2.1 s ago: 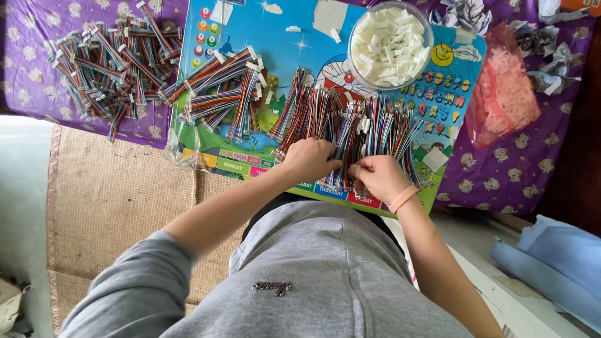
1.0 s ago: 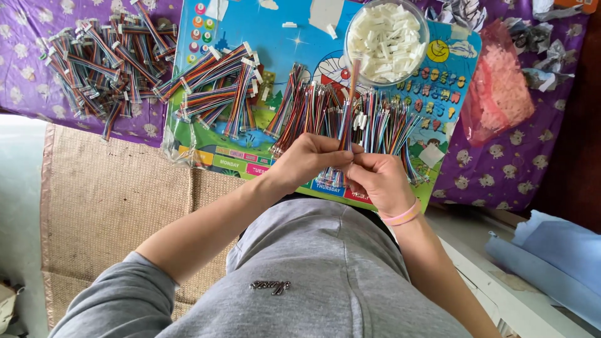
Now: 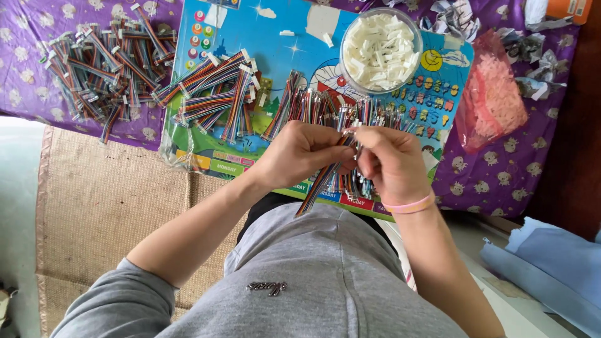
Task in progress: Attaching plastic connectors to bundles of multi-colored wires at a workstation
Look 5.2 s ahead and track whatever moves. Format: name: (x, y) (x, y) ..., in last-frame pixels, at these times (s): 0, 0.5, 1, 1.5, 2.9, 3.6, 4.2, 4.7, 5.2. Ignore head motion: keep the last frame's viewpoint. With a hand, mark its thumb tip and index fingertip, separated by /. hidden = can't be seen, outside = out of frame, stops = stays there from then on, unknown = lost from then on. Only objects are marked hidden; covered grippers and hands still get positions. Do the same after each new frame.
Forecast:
multi-colored wire bundle: (324, 177) (315, 176) (317, 179) (315, 179) (315, 181) (310, 180) (297, 175) (300, 183) (287, 172)
left hand: (353, 152)/(342, 167) (344, 149)/(341, 163) (345, 153)/(342, 166) (338, 153)/(336, 165) (340, 156)/(329, 171) (345, 157)/(343, 163) (331, 161)/(334, 166) (332, 185)/(337, 187) (321, 172)/(324, 174)
right hand: (359, 134)/(350, 132) (355, 135)/(351, 138) (355, 140)/(349, 138) (359, 140)/(349, 136) (348, 134)/(342, 141) (345, 132)/(343, 140) (345, 159)/(334, 142) (343, 168)/(334, 158) (348, 168)/(339, 160)

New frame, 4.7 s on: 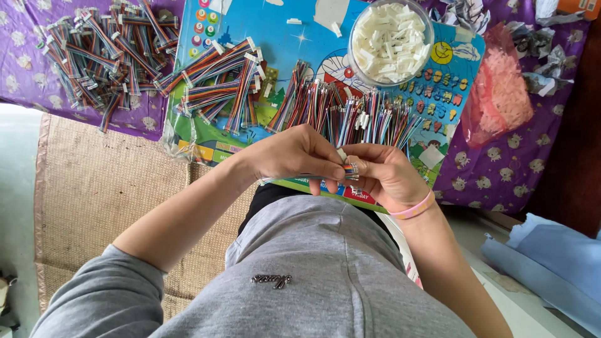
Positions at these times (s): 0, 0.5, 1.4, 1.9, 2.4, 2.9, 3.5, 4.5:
multi-colored wire bundle: (308, 176) (295, 164) (287, 164) (289, 164) (284, 172) (290, 169) (299, 154) (244, 96)
white plastic connector: (342, 154) (347, 158) (347, 160) (345, 164) (340, 163) (337, 167) (341, 149) (266, 69)
left hand: (342, 179)/(346, 181) (331, 165)/(333, 167) (331, 167)/(329, 174) (329, 168)/(330, 174) (330, 169)/(329, 178) (323, 173)/(319, 185) (337, 147)/(318, 158) (287, 94)/(291, 90)
right hand: (352, 161)/(342, 152) (357, 161)/(347, 154) (357, 163)/(348, 156) (351, 168)/(346, 160) (341, 167)/(342, 161) (334, 170)/(336, 166) (344, 153)/(341, 147) (358, 42)/(362, 33)

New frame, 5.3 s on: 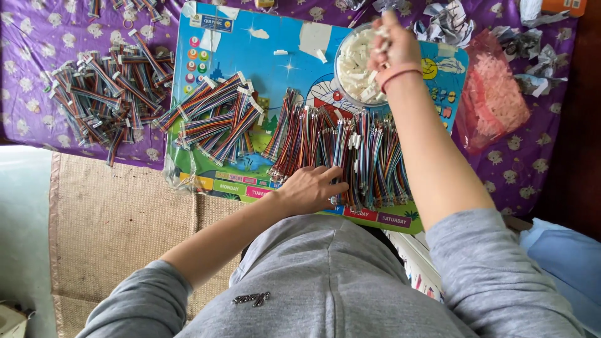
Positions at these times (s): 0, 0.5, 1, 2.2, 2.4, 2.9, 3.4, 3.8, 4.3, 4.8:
multi-colored wire bundle: (337, 161) (335, 152) (338, 146) (332, 138) (329, 140) (324, 195) (316, 197) (308, 193) (302, 201) (304, 195)
handful of white plastic connectors: (381, 45) (387, 72) (351, 183) hidden hidden (381, 183) (371, 187) (369, 188) (361, 184) (366, 200)
left hand: (334, 207)/(346, 186) (328, 162)/(333, 157) (338, 171)/(333, 160) (352, 162)/(354, 176) (347, 163)/(352, 169) (354, 168)/(353, 174) (347, 174)/(342, 182) (348, 178)/(348, 184) (337, 194)/(338, 196) (340, 193)/(343, 194)
right hand: (387, 9)/(372, 27) (393, 54)/(390, 40) (338, 159)/(333, 174) (338, 192)/(341, 207) (341, 198)/(344, 209) (366, 155)/(359, 175) (352, 156)/(346, 161) (349, 157)/(344, 156) (352, 165)/(341, 158) (355, 189)/(348, 180)

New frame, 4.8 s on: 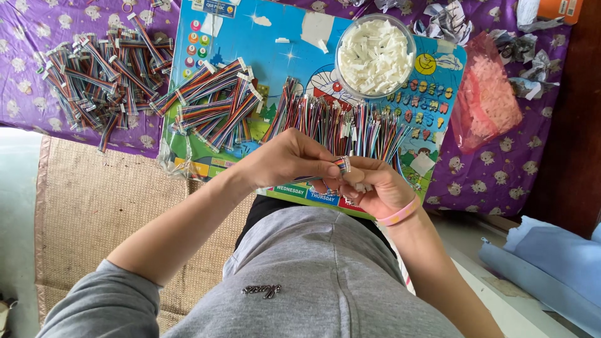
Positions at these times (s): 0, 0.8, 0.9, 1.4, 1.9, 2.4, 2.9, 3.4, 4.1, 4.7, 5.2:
multi-colored wire bundle: (300, 177) (291, 174) (290, 175) (287, 178) (294, 178) (291, 179) (290, 180) (287, 182) (287, 172) (296, 171) (300, 158)
handful of white plastic connectors: (362, 187) (369, 184) (370, 184) (366, 174) (375, 176) (370, 178) (371, 183) (365, 183) (362, 177) (362, 180) (371, 189)
white plastic connector: (347, 164) (345, 167) (345, 168) (343, 174) (349, 175) (344, 174) (341, 180) (334, 177) (334, 167) (339, 172) (355, 164)
left hand: (337, 173)/(340, 174) (333, 178)/(334, 179) (332, 179)/(333, 180) (330, 182)/(333, 185) (335, 181)/(339, 184) (334, 182)/(334, 187) (327, 178)/(328, 187) (322, 179)/(323, 191) (326, 171)/(315, 185) (327, 168)/(333, 179) (328, 178)/(324, 181)
right hand: (351, 176)/(344, 167) (354, 173)/(346, 159) (353, 173)/(346, 160) (352, 183)/(345, 164) (351, 180)/(351, 172) (344, 181)/(342, 171) (343, 184)/(343, 179) (337, 179)/(338, 175) (335, 173)/(336, 168) (339, 176)/(337, 173) (355, 164)/(351, 160)

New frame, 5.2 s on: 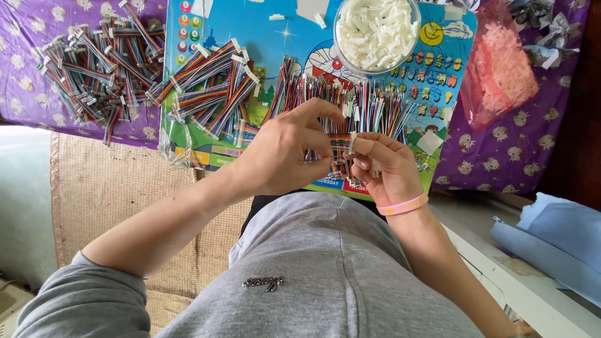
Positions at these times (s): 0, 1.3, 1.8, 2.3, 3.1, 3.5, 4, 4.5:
multi-colored wire bundle: (293, 139) (239, 96) (234, 103) stops
multi-colored wire bundle: hidden (367, 135) (363, 134) (349, 94) (318, 163) (308, 164) (306, 163) (301, 162)
white plastic connector: (353, 143) (257, 71) stops
left hand: (327, 160)/(323, 164) (251, 91)/(250, 96) (320, 116)/(311, 127) (346, 142)/(340, 157) (354, 135)/(353, 145) (346, 136)/(344, 146) stops
right hand: (357, 145)/(352, 141) (378, 137)/(380, 154) (370, 145)/(372, 151) (342, 152)/(339, 158) (357, 112)/(347, 121) (349, 114)/(344, 118) (353, 117)/(349, 125) (351, 112)/(350, 152)

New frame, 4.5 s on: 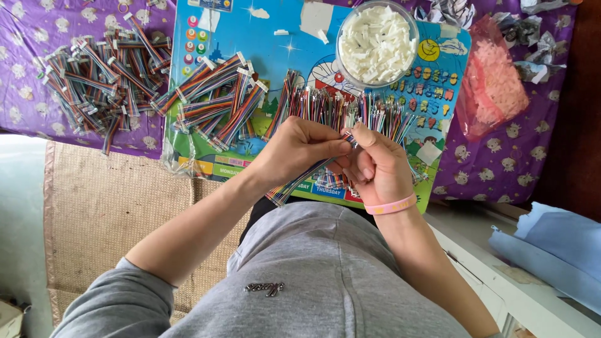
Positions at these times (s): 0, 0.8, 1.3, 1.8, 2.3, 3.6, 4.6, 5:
multi-colored wire bundle: (309, 172) (299, 174) (285, 185) (286, 178) (282, 176) (284, 176) (287, 179) (294, 171)
handful of white plastic connectors: hidden hidden hidden hidden (371, 182) (372, 170) stops
left hand: (349, 148)/(351, 153) (339, 154)/(341, 160) (321, 177)/(323, 181) (325, 172)/(326, 176) (324, 179)/(326, 181) (330, 183)/(330, 183) (337, 174)/(334, 181) (329, 174)/(327, 186)
right hand: (357, 123)/(357, 162) (355, 130)/(348, 165) (335, 161)/(328, 158) (333, 173)/(328, 164) (349, 170)/(337, 159) (351, 178)/(344, 162) (350, 168)/(346, 161) (346, 166)/(346, 161)

